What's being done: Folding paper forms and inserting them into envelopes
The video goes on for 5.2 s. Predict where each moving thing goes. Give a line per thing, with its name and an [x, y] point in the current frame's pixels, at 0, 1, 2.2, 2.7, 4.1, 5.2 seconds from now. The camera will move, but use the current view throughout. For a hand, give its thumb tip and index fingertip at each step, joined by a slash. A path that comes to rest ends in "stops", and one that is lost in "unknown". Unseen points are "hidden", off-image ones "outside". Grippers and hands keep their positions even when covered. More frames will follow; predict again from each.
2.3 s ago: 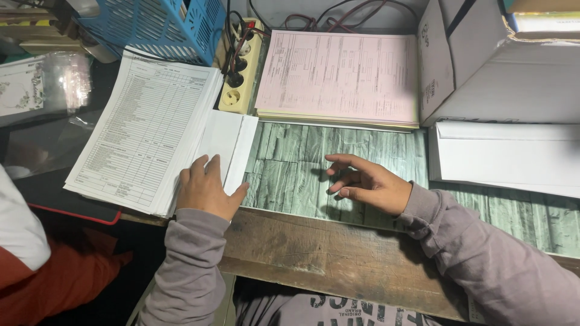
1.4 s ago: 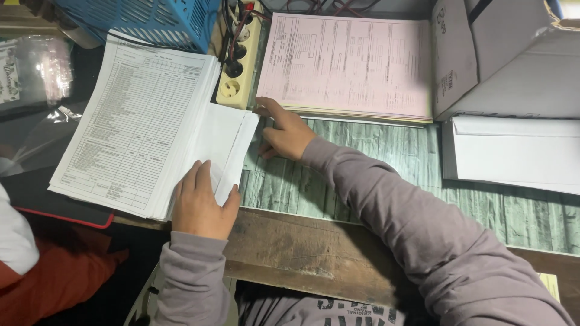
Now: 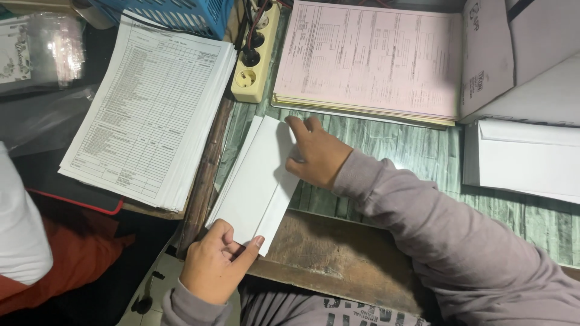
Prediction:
stack of white envelopes: [256, 184] [281, 191] [288, 175] [375, 153] [376, 135] [373, 125]
left hand: [259, 241]/[228, 252] [287, 197]/[243, 169] [268, 175]/[257, 150] [295, 178]/[251, 106] [330, 129]/[309, 94] [330, 136]/[311, 112]
right hand: [285, 161]/[287, 120] [318, 182]/[328, 132] [321, 176]/[315, 137] [424, 175]/[426, 163] [422, 150]/[451, 108] [406, 139]/[429, 116]

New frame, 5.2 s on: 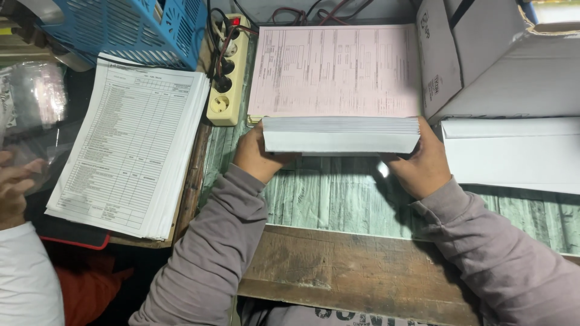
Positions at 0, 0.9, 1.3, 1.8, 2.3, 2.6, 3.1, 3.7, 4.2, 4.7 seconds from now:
stack of white envelopes: [342, 137] [339, 144] [323, 165] [315, 142] [270, 170] [234, 187] [233, 184] [230, 182] [226, 179] [226, 179]
left hand: [302, 151]/[283, 130] [293, 146]/[285, 130] [282, 155]/[274, 127] [281, 137]/[269, 109] [280, 167]/[246, 125] [239, 176]/[217, 137] [266, 195]/[217, 149] [254, 202]/[200, 155] [363, 228]/[369, 217] [354, 198]/[363, 197]
right hand: [372, 147]/[391, 123] [382, 150]/[394, 121] [371, 163]/[378, 139] [350, 179]/[356, 165] [344, 187]/[339, 169] [346, 184]/[340, 167] [346, 186]/[339, 167] [344, 188]/[337, 171] [390, 124]/[378, 104] [396, 129]/[386, 129]

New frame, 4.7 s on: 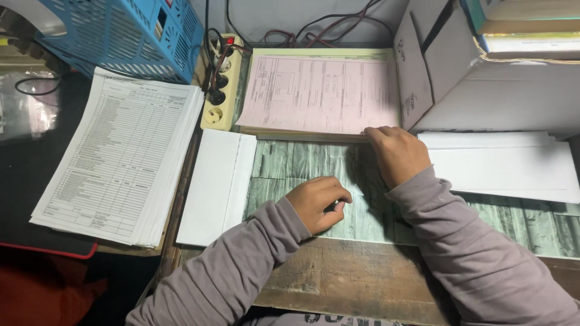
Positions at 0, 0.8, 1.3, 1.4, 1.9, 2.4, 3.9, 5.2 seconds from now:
pink paper form: [319, 94] [263, 133] [341, 181] [345, 190] [314, 167] [324, 184] [333, 247] [317, 233]
left hand: [342, 202]/[350, 202] [315, 176]/[300, 144] [323, 215]/[355, 185] [326, 224]/[341, 211] [347, 251]/[356, 220] [363, 242]/[362, 193] [328, 279]/[340, 219] [330, 207]/[324, 191]
right hand: [378, 139]/[370, 139] [339, 212]/[331, 195] [457, 185]/[404, 161] [454, 179]/[412, 153] [413, 204]/[413, 152] [361, 255]/[360, 221] [409, 233]/[413, 211] [466, 238]/[456, 227]

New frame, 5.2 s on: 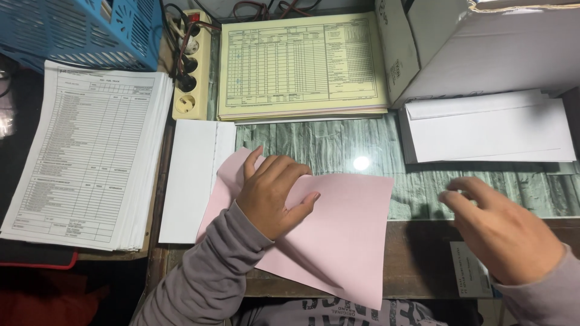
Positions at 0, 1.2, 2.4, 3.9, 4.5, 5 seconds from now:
pink paper form: [301, 225] [300, 210] [322, 202] [300, 179] [298, 176] [312, 188]
left hand: [315, 194]/[307, 177] [323, 210]/[316, 168] [343, 231]/[331, 172] [304, 227]/[300, 216] [344, 233]/[321, 159] [325, 237]/[314, 208]
right hand: [458, 211]/[448, 200] [411, 189]/[423, 178] [389, 190]/[416, 127] [456, 193]/[434, 181] outside [370, 220]/[359, 171]

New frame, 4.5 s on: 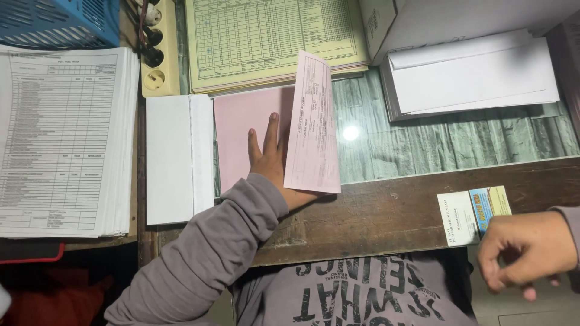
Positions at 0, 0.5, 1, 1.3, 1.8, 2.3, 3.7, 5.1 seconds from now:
pink paper form: [281, 143] [295, 152] [294, 159] [295, 156] stops
left hand: [332, 195]/[304, 124] [313, 201]/[301, 175] [313, 168]/[310, 137] [315, 162]/[308, 127] [326, 170]/[312, 123] [329, 181]/[318, 124] [328, 185]/[313, 123] [331, 193]/[311, 124]
right hand: [497, 283]/[503, 292] [354, 176]/[339, 127] [348, 188]/[330, 143] [349, 184]/[328, 139] [342, 187]/[324, 137] [341, 178]/[330, 127] [354, 212]/[339, 144] [398, 269]/[393, 234]

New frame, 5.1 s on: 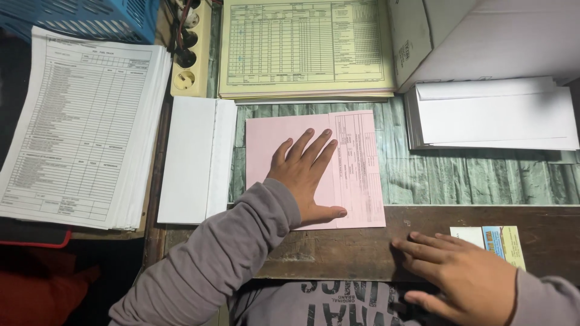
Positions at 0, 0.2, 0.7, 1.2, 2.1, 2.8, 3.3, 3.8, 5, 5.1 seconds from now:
pink paper form: [314, 170] [315, 171] [317, 169] [343, 144] [343, 168] [329, 167] stops
left hand: [347, 215]/[334, 144] [349, 221]/[335, 144] [349, 220]/[337, 137] [301, 170]/[247, 95] [343, 208]/[352, 171] [308, 174]/[316, 134] [330, 185]/[328, 136] [337, 192]/[334, 138] [339, 199]/[335, 140] [339, 200]/[334, 141]
right hand: [407, 300]/[403, 263] [389, 198]/[386, 182] [372, 163]/[394, 117] [411, 167]/[416, 148] [392, 168]/[380, 166] [359, 179]/[342, 149] [348, 188]/[342, 142] [352, 195]/[351, 138] [371, 282]/[359, 212] [364, 247]/[359, 185]

